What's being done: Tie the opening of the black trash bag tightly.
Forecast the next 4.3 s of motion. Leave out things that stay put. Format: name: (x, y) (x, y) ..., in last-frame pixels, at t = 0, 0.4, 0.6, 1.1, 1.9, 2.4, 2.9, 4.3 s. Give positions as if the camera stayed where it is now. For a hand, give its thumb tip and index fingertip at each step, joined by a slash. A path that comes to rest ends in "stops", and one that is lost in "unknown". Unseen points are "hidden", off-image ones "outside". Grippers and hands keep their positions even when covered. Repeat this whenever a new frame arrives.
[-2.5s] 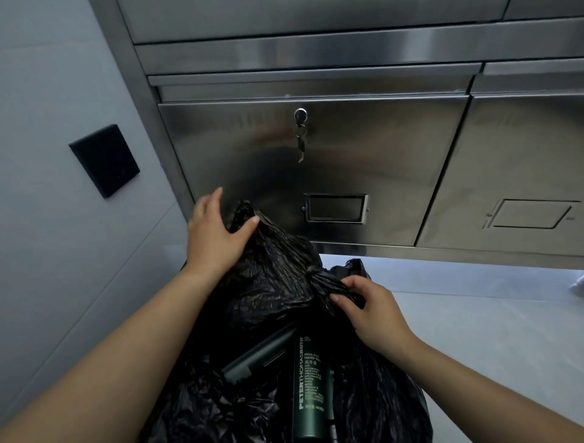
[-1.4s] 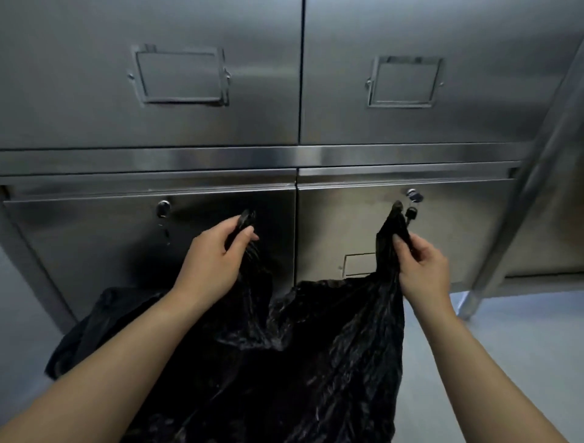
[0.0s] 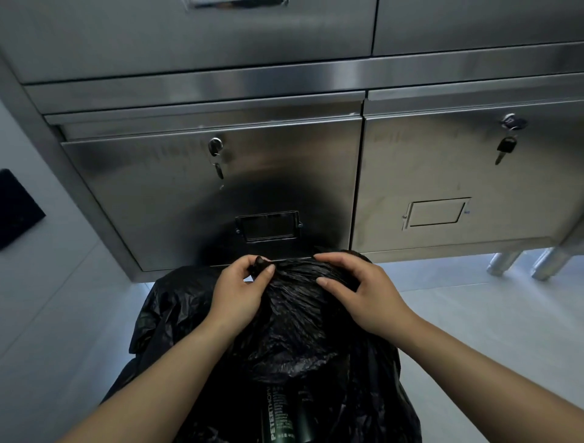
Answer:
black trash bag: (274, 356) (271, 358) (270, 359) (267, 357) (272, 369) stops
left hand: (272, 265)/(275, 267) (284, 269)/(280, 242) (285, 269)/(255, 229) (297, 276)/(304, 262) (312, 302)/(311, 285) (313, 304)/(307, 290) (314, 297)/(312, 284) (312, 298)/(319, 281)
right hand: (317, 279)/(312, 258) (329, 276)/(324, 260) (324, 283)/(318, 267) (308, 298)/(302, 279) (311, 289)/(311, 290) (334, 273)/(334, 278) (332, 269)/(334, 273) (328, 271)/(334, 275)

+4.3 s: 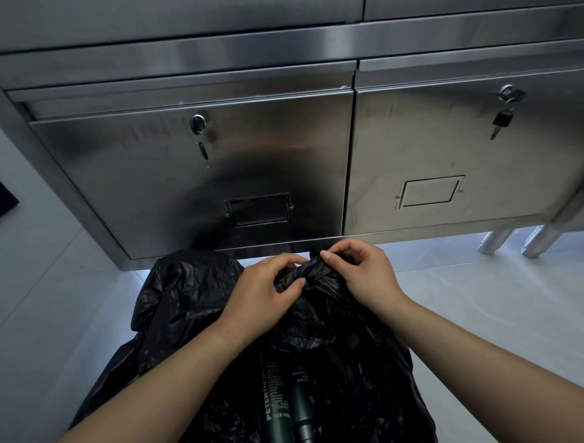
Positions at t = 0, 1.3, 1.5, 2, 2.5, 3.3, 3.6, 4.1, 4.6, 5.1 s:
left hand: (304, 280)/(310, 263) (289, 266)/(297, 251) (294, 274)/(301, 255) (297, 279)/(297, 270) (293, 277)/(295, 269) (297, 272)/(298, 269) (296, 270)/(299, 271) (290, 263)/(300, 261) (300, 269)/(304, 266) (299, 283)/(303, 275)
right hand: (320, 252)/(325, 256) (308, 280)/(302, 256) (311, 279)/(302, 268) (311, 268)/(310, 254) (306, 285)/(304, 271) (309, 276)/(305, 260) (307, 271)/(308, 257) (301, 276)/(298, 254) (303, 269)/(300, 260) (329, 262)/(326, 261)

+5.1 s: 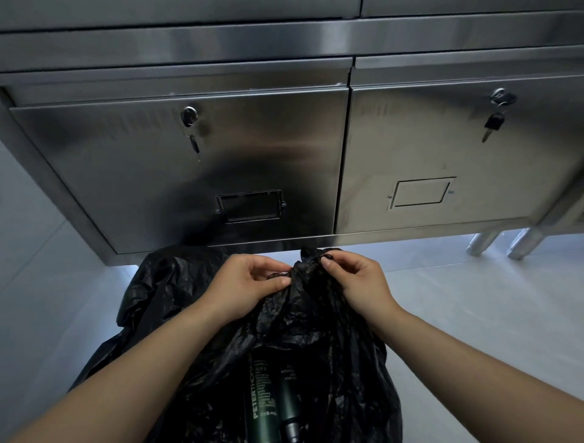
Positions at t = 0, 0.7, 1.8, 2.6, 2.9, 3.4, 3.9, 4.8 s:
left hand: (289, 281)/(294, 273) (278, 247)/(285, 246) (290, 270)/(301, 262) (285, 280)/(299, 288) (286, 293)/(288, 284) (249, 260)/(249, 262) (267, 275)/(271, 278) (286, 284)/(285, 283)
right hand: (320, 260)/(317, 260) (318, 249)/(318, 248) (307, 272)/(307, 264) (319, 281)/(321, 277) (318, 282)/(321, 279) (338, 271)/(342, 273) (320, 298)/(327, 289) (324, 283)/(331, 279)

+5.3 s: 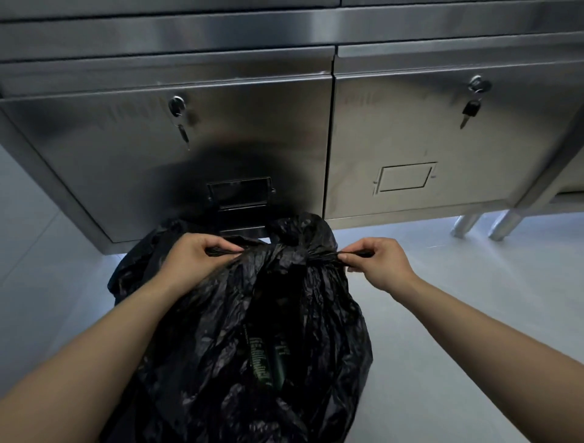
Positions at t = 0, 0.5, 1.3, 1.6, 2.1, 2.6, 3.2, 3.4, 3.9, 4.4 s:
black trash bag: (245, 329) (235, 334) (239, 313) (240, 320) (241, 336) (221, 336) (230, 323) (231, 323) (236, 332) (230, 330)
left hand: (242, 258)/(243, 252) (244, 247)/(242, 249) (260, 246)/(263, 247) (270, 253)/(270, 249) (258, 250)/(262, 249) (217, 238)/(220, 240) (257, 251)/(241, 242) (249, 226)/(248, 246) (243, 270)/(263, 263) (249, 266)/(256, 245)
right hand: (338, 259)/(341, 257) (321, 278)/(328, 271) (326, 261)/(329, 261) (314, 258)/(321, 249) (329, 257)/(333, 257) (344, 240)/(346, 241) (316, 284)/(325, 256) (318, 271)/(328, 261) (328, 268)/(337, 262) (333, 288)/(342, 272)

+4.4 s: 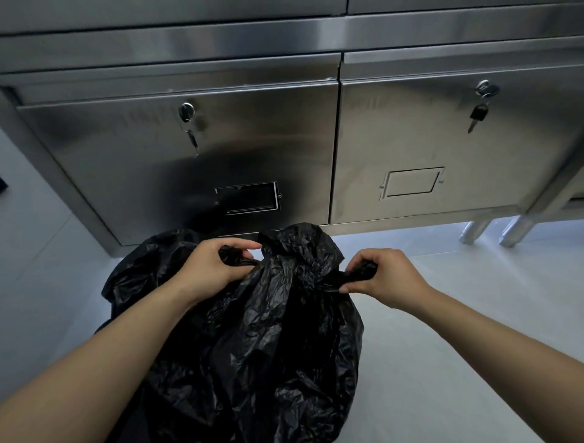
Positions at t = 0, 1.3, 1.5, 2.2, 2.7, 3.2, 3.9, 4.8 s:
black trash bag: (235, 333) (231, 327) (231, 315) (227, 340) (232, 338) (231, 341) (254, 330) (255, 325)
left hand: (255, 269)/(262, 248) (241, 257)/(246, 249) (237, 236)/(240, 230) (245, 244)/(247, 240) (224, 239)/(225, 232) (216, 234)/(217, 227) (271, 224)/(250, 193) (316, 245)/(305, 209)
right hand: (339, 293)/(348, 276) (322, 272)/(327, 269) (333, 251)/(337, 252) (341, 259)/(345, 258) (381, 263)/(384, 262) (393, 265)/(393, 264) (345, 238)/(341, 233) (334, 226)/(328, 218)

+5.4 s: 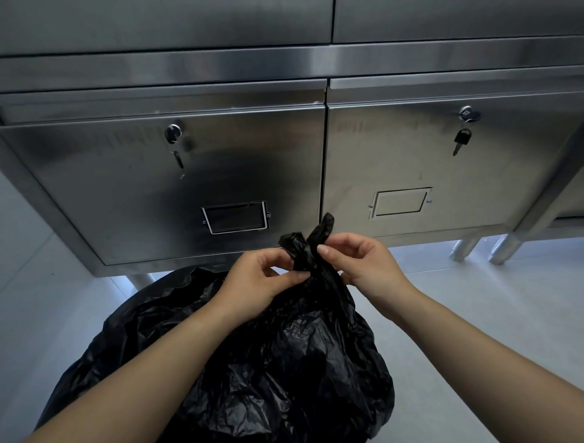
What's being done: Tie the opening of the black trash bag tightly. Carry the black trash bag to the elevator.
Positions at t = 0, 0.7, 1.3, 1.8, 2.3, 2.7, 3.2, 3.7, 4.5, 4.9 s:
black trash bag: (237, 358) (237, 364) (237, 367) (233, 373) (228, 374) (228, 376) (229, 368) (203, 387) hidden hidden
left hand: (309, 276)/(307, 274) (309, 271)/(299, 273) (303, 273)/(285, 255) (292, 274)/(277, 260) (267, 321)/(264, 291) (306, 350)/(306, 309) (285, 304)/(286, 304) (255, 303)/(252, 295) (92, 47)/(128, 69) unknown
right hand: (318, 250)/(316, 246) (304, 252)/(297, 253) (314, 256)/(318, 257) (289, 284)/(281, 262) (301, 267)/(297, 258) (317, 264)/(312, 259) (310, 283)/(301, 267) (249, 344)/(255, 279) (178, 75)/(209, 36) unknown

